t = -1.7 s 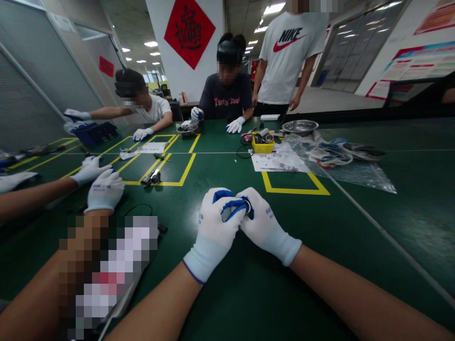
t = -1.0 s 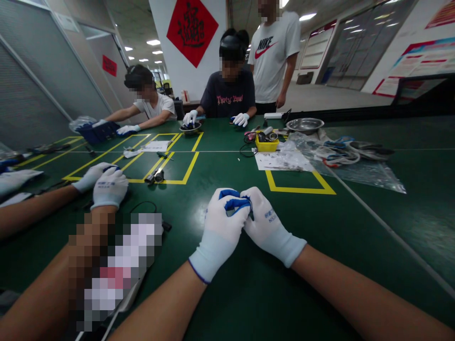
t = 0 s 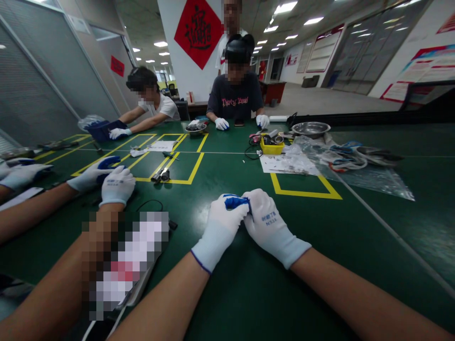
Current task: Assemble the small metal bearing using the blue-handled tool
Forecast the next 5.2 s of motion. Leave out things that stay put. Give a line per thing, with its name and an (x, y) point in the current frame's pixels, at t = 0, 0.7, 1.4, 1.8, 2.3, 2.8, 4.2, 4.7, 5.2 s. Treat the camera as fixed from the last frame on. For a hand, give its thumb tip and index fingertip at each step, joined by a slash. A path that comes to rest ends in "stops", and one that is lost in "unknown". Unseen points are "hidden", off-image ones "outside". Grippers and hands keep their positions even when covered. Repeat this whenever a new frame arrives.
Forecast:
left hand: (248, 207)/(246, 204) (248, 207)/(246, 206) (246, 205)/(236, 203) (250, 206)/(238, 203) (247, 204)/(239, 201) (258, 215)/(252, 193) (176, 133)/(171, 131) unknown
right hand: (244, 208)/(241, 203) (244, 207)/(241, 203) (244, 209)/(239, 203) (243, 210)/(240, 206) (243, 210)/(241, 203) (244, 210)/(261, 173) (241, 214)/(240, 198) unknown

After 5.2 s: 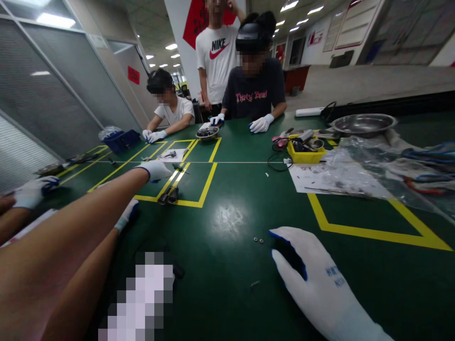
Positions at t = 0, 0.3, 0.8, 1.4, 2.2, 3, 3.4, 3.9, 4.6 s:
dark cylindrical metal housing with shaft: (172, 196) hidden hidden hidden (293, 226) (291, 224) stops
left hand: (179, 167)/(171, 166) (188, 197)/(182, 189) (195, 196)/(188, 189) (318, 236)/(304, 183) (204, 189)/(187, 188) (216, 197)/(201, 193) (249, 216)/(237, 210) (257, 238)/(259, 231) (240, 223)/(247, 216)
right hand: (275, 252)/(271, 232) (269, 250)/(265, 237) (268, 245)/(263, 237) unknown

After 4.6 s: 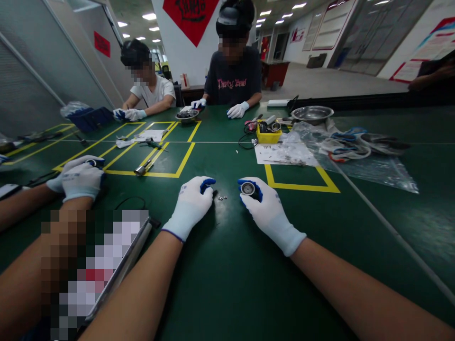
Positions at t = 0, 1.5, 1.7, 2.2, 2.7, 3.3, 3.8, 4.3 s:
dark cylindrical metal housing with shaft: (248, 189) (245, 195) (245, 196) (245, 199) (243, 200) (246, 195) stops
left hand: (209, 187)/(215, 183) (234, 195)/(237, 192) (237, 199)/(240, 195) (242, 203)/(245, 204) (239, 202)/(238, 208) (220, 192)/(220, 189) (223, 199)/(219, 199) (219, 198)/(217, 198)
right hand: (241, 194)/(237, 184) (235, 199)/(235, 197) (235, 200)/(234, 197) (233, 206)/(232, 203) (230, 205)/(231, 204) (240, 199)/(239, 196) (239, 201)/(239, 199) (239, 202)/(238, 202)

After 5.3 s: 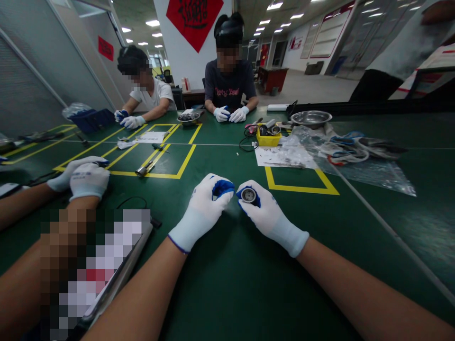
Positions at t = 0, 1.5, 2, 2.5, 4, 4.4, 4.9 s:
dark cylindrical metal housing with shaft: (249, 195) (247, 202) (248, 201) (251, 197) (273, 182) (268, 182) (258, 190)
left hand: (228, 192)/(231, 189) (243, 206)/(243, 210) (240, 200)/(241, 202) (223, 198)/(223, 192) (249, 205)/(251, 195) (246, 204)/(248, 201) (242, 192)/(244, 186)
right hand: (240, 200)/(238, 197) (238, 207)/(238, 207) (236, 205)/(238, 204) (242, 202)/(242, 200) (260, 182)/(263, 181) (256, 184)/(258, 183) (244, 193)/(243, 191)

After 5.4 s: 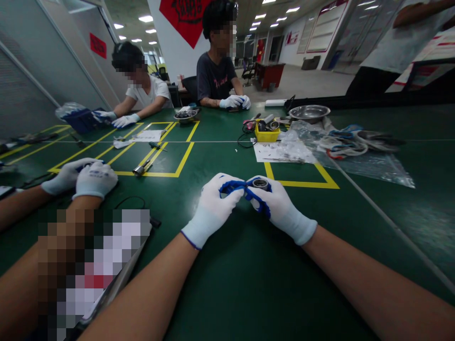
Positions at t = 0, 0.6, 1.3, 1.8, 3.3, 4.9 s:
dark cylindrical metal housing with shaft: (259, 185) (256, 187) (259, 185) (261, 184) (251, 198) (253, 191)
left hand: (241, 189)/(245, 186) (239, 191)/(242, 188) (240, 191)/(241, 188) (241, 194)/(246, 185) (249, 198)/(245, 207) (249, 197)/(246, 179)
right hand: (243, 189)/(247, 192) (241, 191)/(245, 194) (241, 188)/(245, 193) (243, 188)/(249, 193) (240, 203)/(243, 203) (244, 195)/(248, 163)

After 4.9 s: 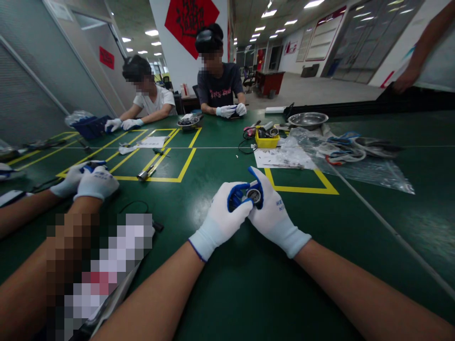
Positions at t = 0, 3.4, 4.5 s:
dark cylindrical metal housing with shaft: (253, 196) (223, 182) (219, 180)
left hand: (249, 202)/(246, 185) (228, 182)/(223, 180) (226, 184)/(220, 177)
right hand: (245, 200)/(248, 169) (301, 161)/(245, 155) (225, 192)/(220, 192)

